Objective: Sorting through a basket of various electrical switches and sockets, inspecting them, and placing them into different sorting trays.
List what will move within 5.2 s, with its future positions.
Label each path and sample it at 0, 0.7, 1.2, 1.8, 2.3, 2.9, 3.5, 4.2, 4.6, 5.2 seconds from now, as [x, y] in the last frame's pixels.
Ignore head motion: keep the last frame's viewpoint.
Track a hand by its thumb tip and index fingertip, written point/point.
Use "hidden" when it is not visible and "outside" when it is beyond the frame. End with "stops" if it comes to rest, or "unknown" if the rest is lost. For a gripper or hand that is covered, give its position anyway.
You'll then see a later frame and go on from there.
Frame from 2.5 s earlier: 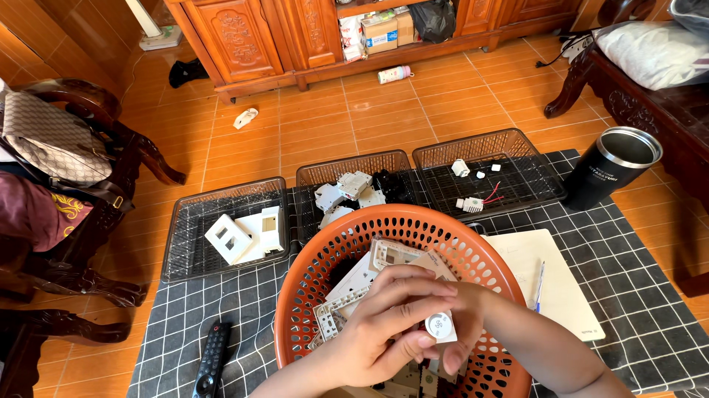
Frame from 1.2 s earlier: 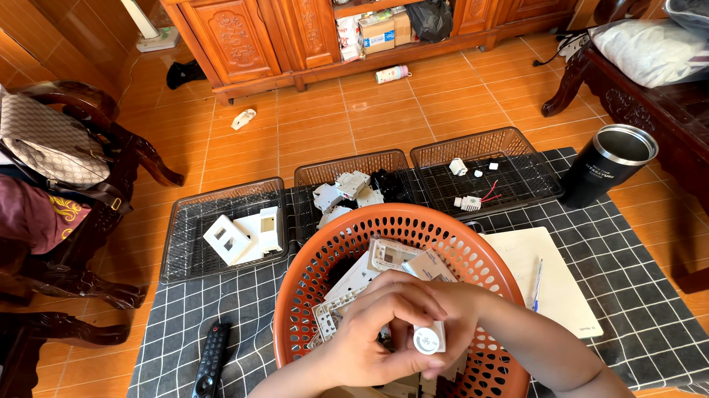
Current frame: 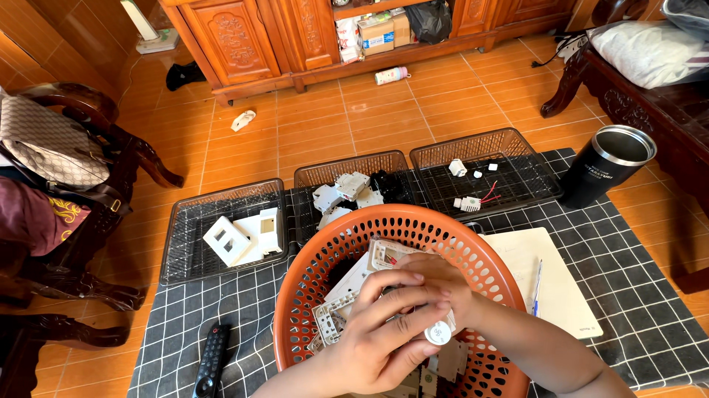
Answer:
white rotary dimmer switch with red wires: [440, 328] [440, 329] [438, 330] [431, 332] [437, 327] [436, 320] [435, 326] [434, 331] [438, 317] [460, 312]
left hand: [432, 345]/[447, 309] [430, 347]/[444, 312] [430, 351]/[442, 316] [442, 360]/[417, 329] [433, 348]/[436, 313] [425, 336]/[440, 305] [429, 343]/[435, 314] [440, 356]/[426, 323] [412, 337]/[412, 311] [436, 323]/[440, 297]
right hand: [405, 322]/[405, 307] [409, 335]/[403, 311] [405, 338]/[400, 312] [401, 314]/[420, 309] [411, 329]/[405, 306] [406, 327]/[401, 297] [404, 330]/[402, 303] [415, 316]/[420, 303] [429, 335]/[446, 298] [441, 325]/[486, 289]

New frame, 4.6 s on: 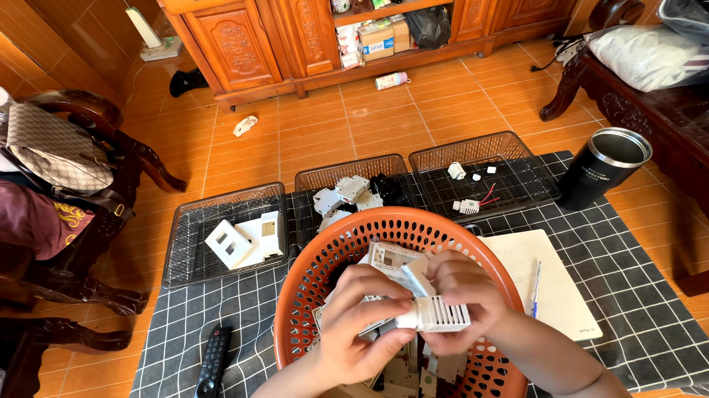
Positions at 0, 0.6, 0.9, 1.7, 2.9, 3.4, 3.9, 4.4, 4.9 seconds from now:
white rotary dimmer switch with red wires: [436, 315] [458, 310] [456, 311] [411, 295] [393, 265] [404, 265] [405, 251] [415, 268] [408, 281]
left hand: [410, 334]/[410, 308] [434, 320]/[438, 295] [434, 310]/[440, 291] [384, 311]/[380, 283] [381, 277]/[376, 246] [410, 273]/[392, 241] [399, 259]/[398, 231] [403, 276]/[410, 244] [419, 297]/[408, 261]
right hand: [428, 334]/[444, 296] [440, 324]/[483, 287] [435, 328]/[450, 290] [462, 297]/[397, 291] [418, 271]/[391, 276] [398, 278]/[375, 240] [393, 271]/[380, 245] [398, 283]/[378, 256] [414, 303]/[389, 260]

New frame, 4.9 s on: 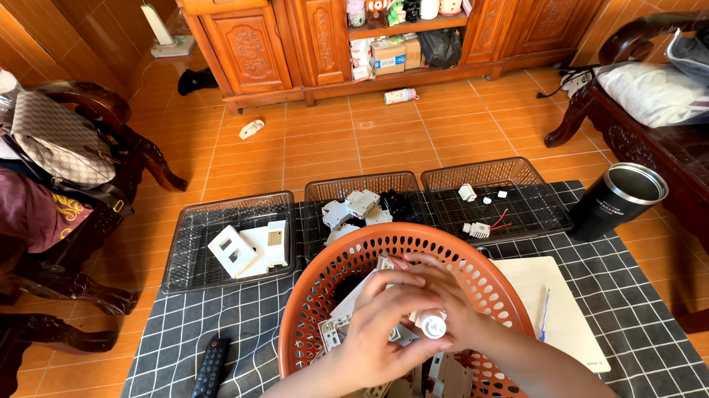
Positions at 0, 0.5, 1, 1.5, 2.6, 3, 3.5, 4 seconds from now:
white rotary dimmer switch with red wires: [431, 322] [438, 322] [502, 312] [466, 330] [448, 293] [445, 294] [442, 300] [450, 319]
left hand: [448, 346]/[437, 305] [429, 338]/[446, 299] [456, 335]/[456, 300] [438, 308]/[443, 303] [423, 305]/[414, 265] [420, 301]/[414, 265] [412, 303]/[416, 267] [410, 323]/[424, 313]
right hand: [433, 344]/[406, 293] [423, 344]/[408, 327] [520, 334]/[477, 294] [457, 349]/[451, 309] [437, 307]/[477, 292] [432, 306]/[475, 292] [430, 310]/[467, 305] [444, 344]/[462, 303]

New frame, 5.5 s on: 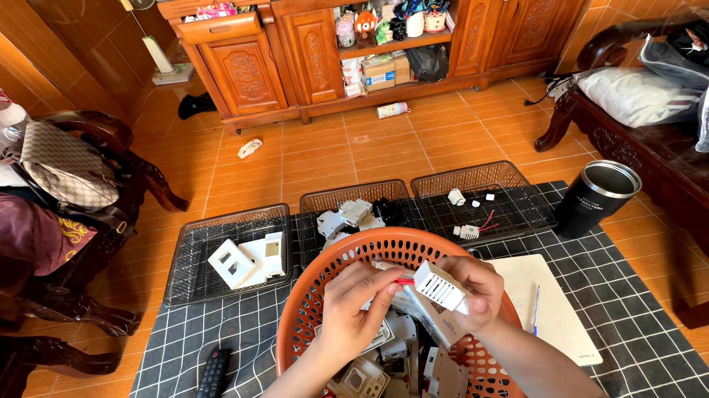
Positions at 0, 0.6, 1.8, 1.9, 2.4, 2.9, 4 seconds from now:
white rotary dimmer switch with red wires: [440, 287] [428, 293] [436, 302] [431, 303] [422, 305] [438, 319] [447, 306]
left hand: [395, 285]/[402, 271] [414, 326]/[410, 308] [402, 297]/[399, 290] [398, 293]/[395, 286] [383, 300]/[386, 291] [391, 313]/[397, 305] [432, 318]/[439, 309]
right hand: [478, 301]/[452, 295] [449, 261]/[420, 289] [471, 280]/[447, 301] [468, 292]/[447, 305] [457, 309]/[427, 311] [480, 328]/[441, 315] [449, 334]/[444, 281]

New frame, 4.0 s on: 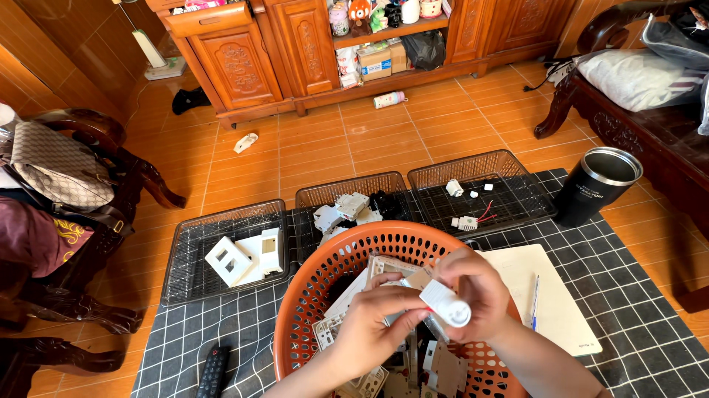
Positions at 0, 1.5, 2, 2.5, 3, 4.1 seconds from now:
white rotary dimmer switch with red wires: [444, 303] [416, 354] [420, 355] [419, 331] [440, 330] [389, 292]
left hand: [429, 315]/[436, 306] [442, 369]/[411, 353] [441, 377]/[421, 351] [406, 364]/[402, 329] [413, 327]/[420, 297] [384, 318]/[385, 298]
right hand: [446, 332]/[441, 277] [393, 336]/[406, 324] [394, 341]/[407, 330] [416, 342]/[415, 303] [446, 375]/[454, 319] [402, 306]/[394, 275]

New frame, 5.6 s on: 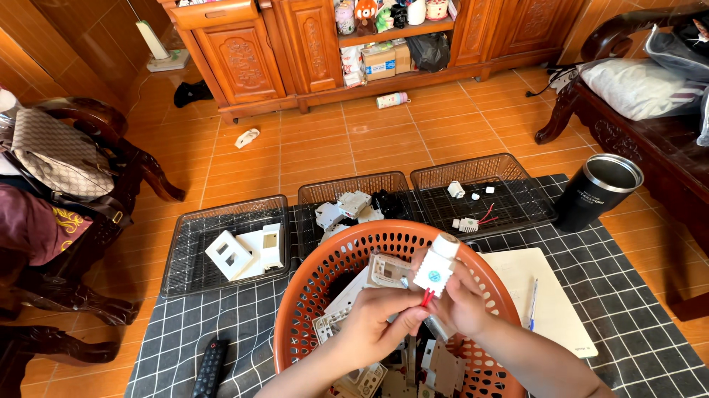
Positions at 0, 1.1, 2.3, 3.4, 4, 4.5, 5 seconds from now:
white rotary dimmer switch with red wires: [435, 266] [427, 307] [438, 309] [424, 376] [442, 327] [430, 318] [438, 318]
left hand: [426, 312]/[432, 311] [415, 291]/[416, 280] [423, 302]/[417, 290] [411, 341]/[414, 340] [429, 318]/[430, 306] [414, 303]/[412, 298] [424, 337]/[428, 300]
right hand: [451, 279]/[415, 271] [414, 316]/[437, 288] [420, 321]/[438, 288] [411, 378]/[409, 351] [416, 349]/[431, 312] [408, 330]/[393, 303] [421, 332]/[405, 303]

